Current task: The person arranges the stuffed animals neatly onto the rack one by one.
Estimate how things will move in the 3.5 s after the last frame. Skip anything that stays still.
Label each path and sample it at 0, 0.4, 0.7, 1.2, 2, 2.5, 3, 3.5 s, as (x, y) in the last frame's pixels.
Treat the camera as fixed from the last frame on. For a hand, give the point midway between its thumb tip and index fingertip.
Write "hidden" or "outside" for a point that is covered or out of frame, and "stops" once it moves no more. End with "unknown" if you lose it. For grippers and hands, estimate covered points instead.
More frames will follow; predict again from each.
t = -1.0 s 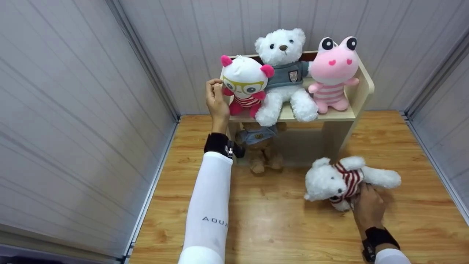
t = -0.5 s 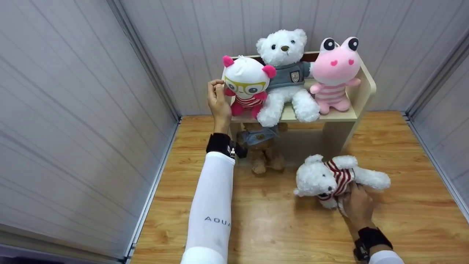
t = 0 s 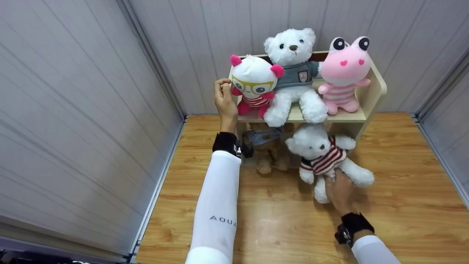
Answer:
white teddy bear in red striped sweater: (326, 159) (321, 145) (321, 139) (319, 139) (315, 137) stops
right hand: (330, 173) (320, 158) (313, 154) (309, 152) (310, 149) (308, 151) (305, 154) (333, 145)

